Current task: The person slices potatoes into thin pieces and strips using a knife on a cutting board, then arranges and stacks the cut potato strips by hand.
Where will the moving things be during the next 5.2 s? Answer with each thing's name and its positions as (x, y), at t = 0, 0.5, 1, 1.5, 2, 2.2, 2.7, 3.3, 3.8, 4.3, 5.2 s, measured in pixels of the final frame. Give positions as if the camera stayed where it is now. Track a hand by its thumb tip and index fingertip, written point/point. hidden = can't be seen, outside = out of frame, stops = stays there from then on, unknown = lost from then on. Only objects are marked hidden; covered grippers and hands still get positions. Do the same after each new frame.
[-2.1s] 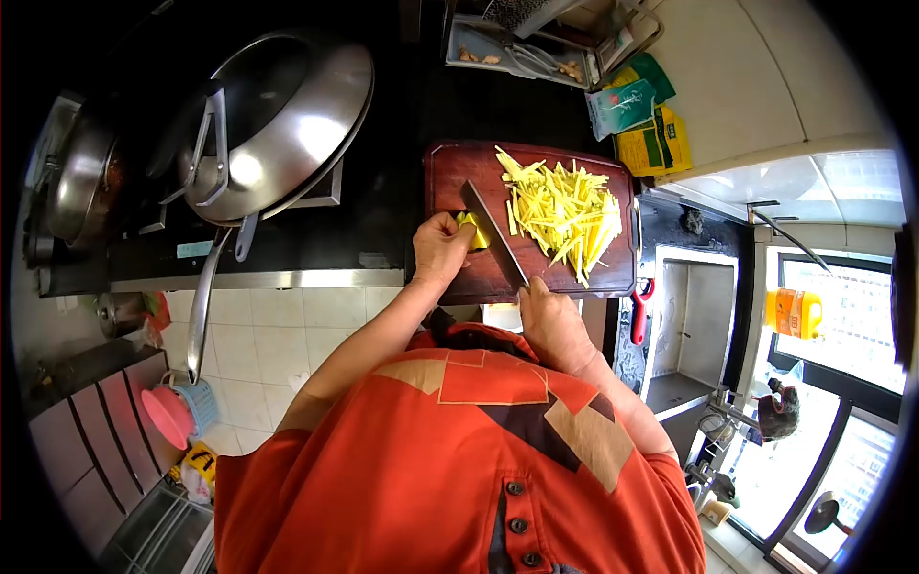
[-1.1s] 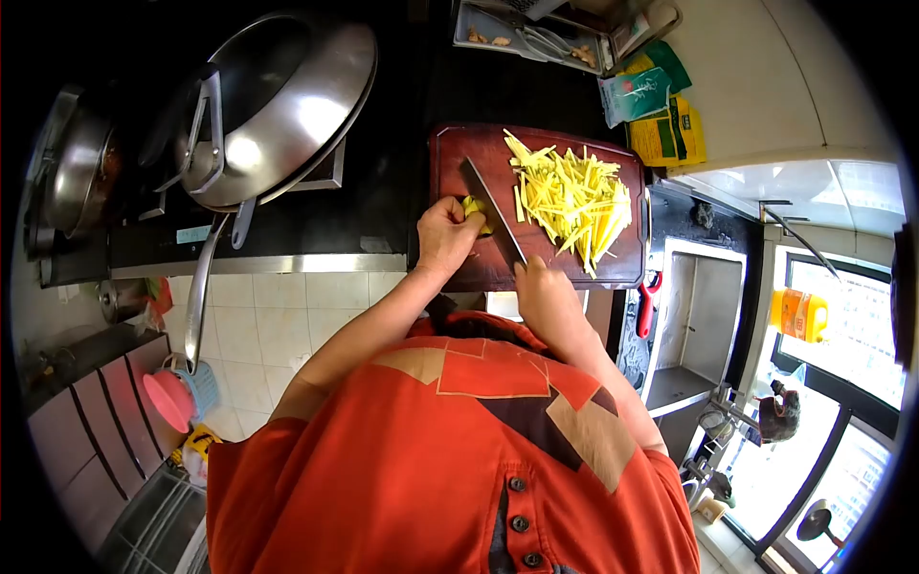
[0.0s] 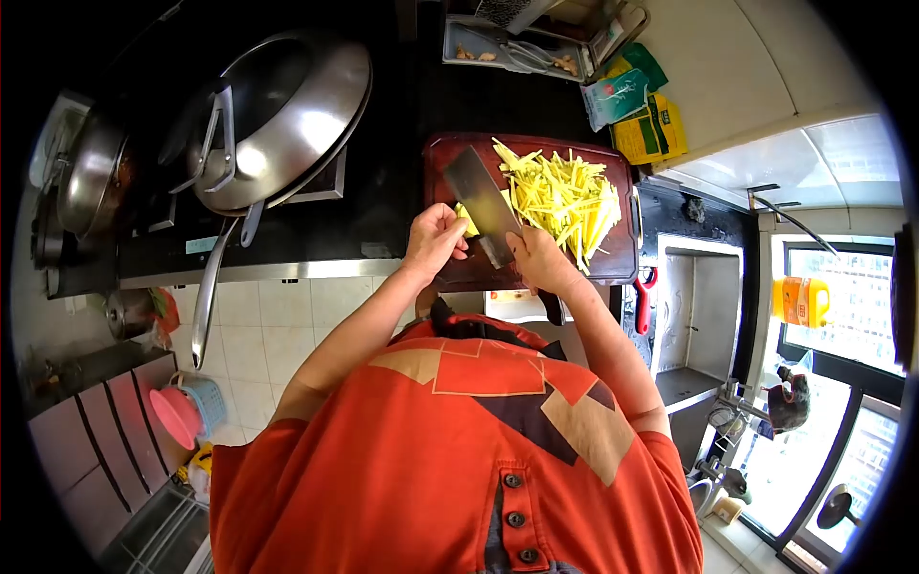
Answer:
steel cleaver: (485, 205) (480, 216) (464, 196) (475, 195) (479, 212) (477, 213) (464, 197) (481, 214) (482, 220) (469, 205) (483, 212)
right hand: (510, 244)/(516, 256) (512, 272)/(525, 279) (485, 244)/(497, 252) (499, 229)/(507, 246) (509, 264)/(523, 272) (511, 267)/(526, 277) (488, 238)/(501, 251) (504, 250)/(514, 261) (514, 267)/(527, 277) (499, 250)/(513, 261) (514, 248)/(526, 258)

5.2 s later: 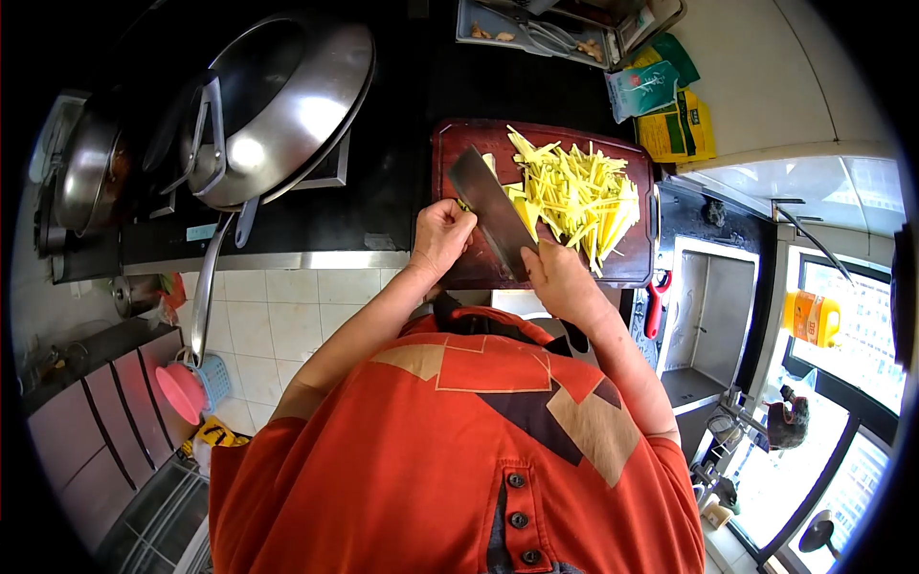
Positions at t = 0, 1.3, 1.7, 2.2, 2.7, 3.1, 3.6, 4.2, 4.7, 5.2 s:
steel cleaver: (492, 212) (539, 188) (535, 197) (573, 215) (647, 195) stops
bunch of potato slices: (524, 210) (524, 210) (523, 225) (512, 219) (512, 219) (512, 219) (501, 212) (499, 209) (497, 199) (493, 206)
broad potato slice: hidden hidden hidden (537, 187) (480, 236) (504, 268) (550, 240) (542, 223) (532, 223) (538, 234)
left hand: (473, 217)/(463, 232) (477, 213)/(465, 230) (505, 269)/(515, 241) (513, 183)/(516, 172) (466, 228)/(470, 218) (493, 256)/(499, 249) (469, 230)/(465, 187) (499, 215)/(482, 191) (510, 216)/(475, 177) (468, 195)/(463, 180)
right hand: (525, 252)/(537, 262) (566, 247)/(574, 256) (560, 273)/(570, 244) (584, 278)/(595, 250) (635, 240)/(650, 230) (548, 261)/(552, 245) (561, 250)/(564, 241) (552, 238)/(548, 245) (547, 230)/(548, 246) (553, 242)/(554, 258)

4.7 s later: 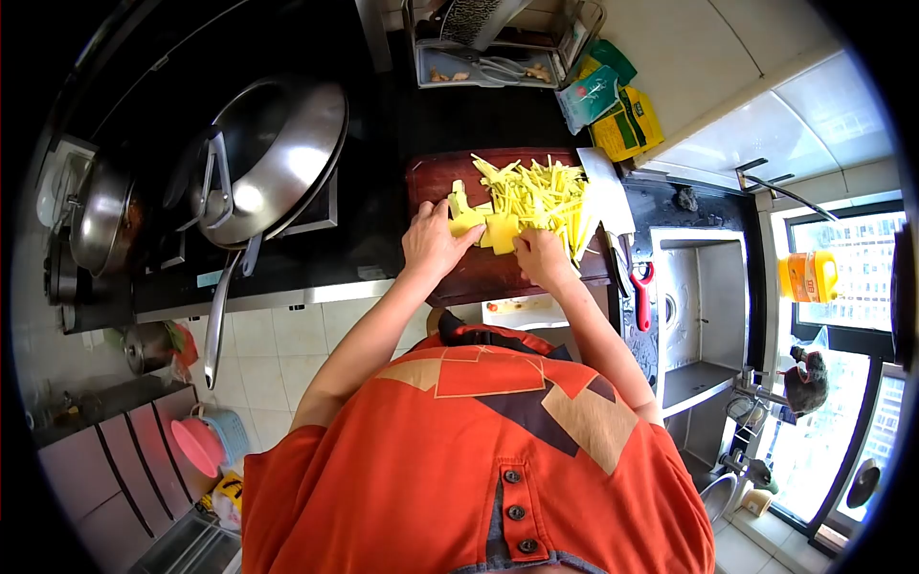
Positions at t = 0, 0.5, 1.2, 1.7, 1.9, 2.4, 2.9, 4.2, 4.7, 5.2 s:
bunch of potato slices: (468, 218) (467, 226) (470, 220) (470, 227) (475, 227) (477, 227) (469, 227) (454, 233) stops
left hand: (480, 230)/(446, 202) (442, 219)/(437, 206) (475, 241)/(455, 205) (463, 254)/(462, 213) (474, 251)/(466, 211) (472, 256)/(464, 208) (469, 254)/(456, 210) (438, 265)/(424, 249) (430, 252)/(427, 240) (438, 241)/(434, 242)
right hand: (517, 238)/(522, 253) (523, 248)/(528, 263) (514, 246)/(514, 253) (519, 250)/(519, 259) (522, 250)/(524, 257) (498, 236)/(513, 244) (482, 232)/(492, 229) (475, 239)/(482, 227) (465, 258)/(466, 257) (479, 260)/(477, 264)

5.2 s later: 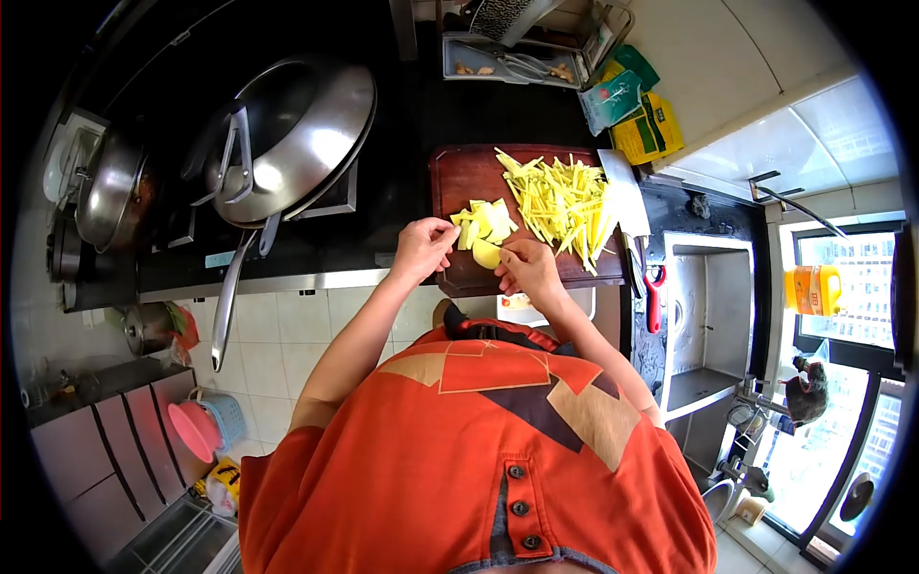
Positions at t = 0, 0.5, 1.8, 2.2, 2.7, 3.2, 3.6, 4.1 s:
small potato slice: (487, 254) (521, 256) (520, 246) (517, 246) (499, 231) hidden hidden hidden
left hand: (459, 231)/(455, 233) (466, 243)/(459, 222) (498, 234)/(503, 193) (496, 223)/(495, 199) (490, 220)/(491, 199) (502, 229)/(499, 203) (504, 230)/(491, 192) (483, 246)/(475, 193)
right hand: (500, 253)/(497, 257) (530, 263)/(529, 248) (529, 241)/(527, 239) (527, 242)/(523, 234) (510, 226)/(510, 217) (522, 225)/(519, 210) (518, 223)/(524, 225) (497, 223)/(500, 211)

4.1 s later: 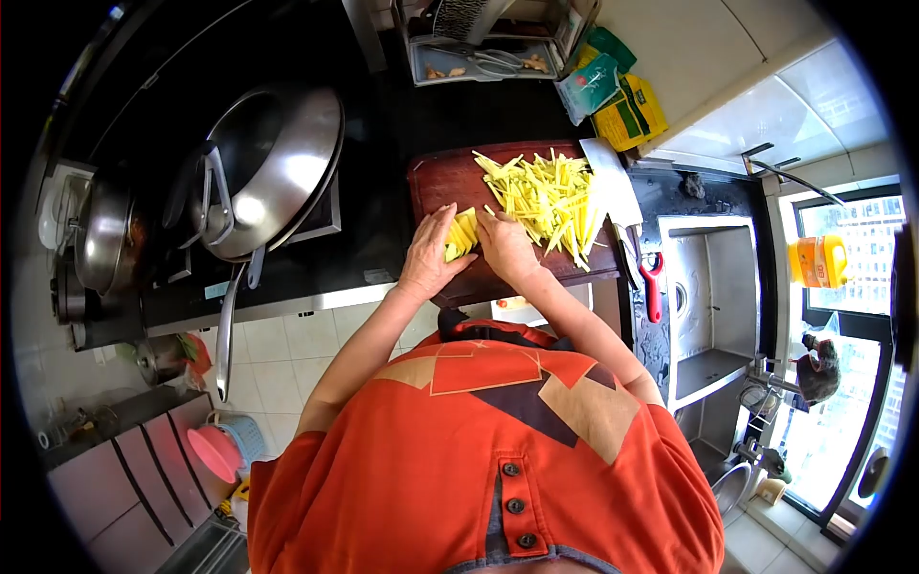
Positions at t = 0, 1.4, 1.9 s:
right hand: (480, 228)/(483, 216) (491, 234)/(495, 209) (492, 247)/(485, 218)

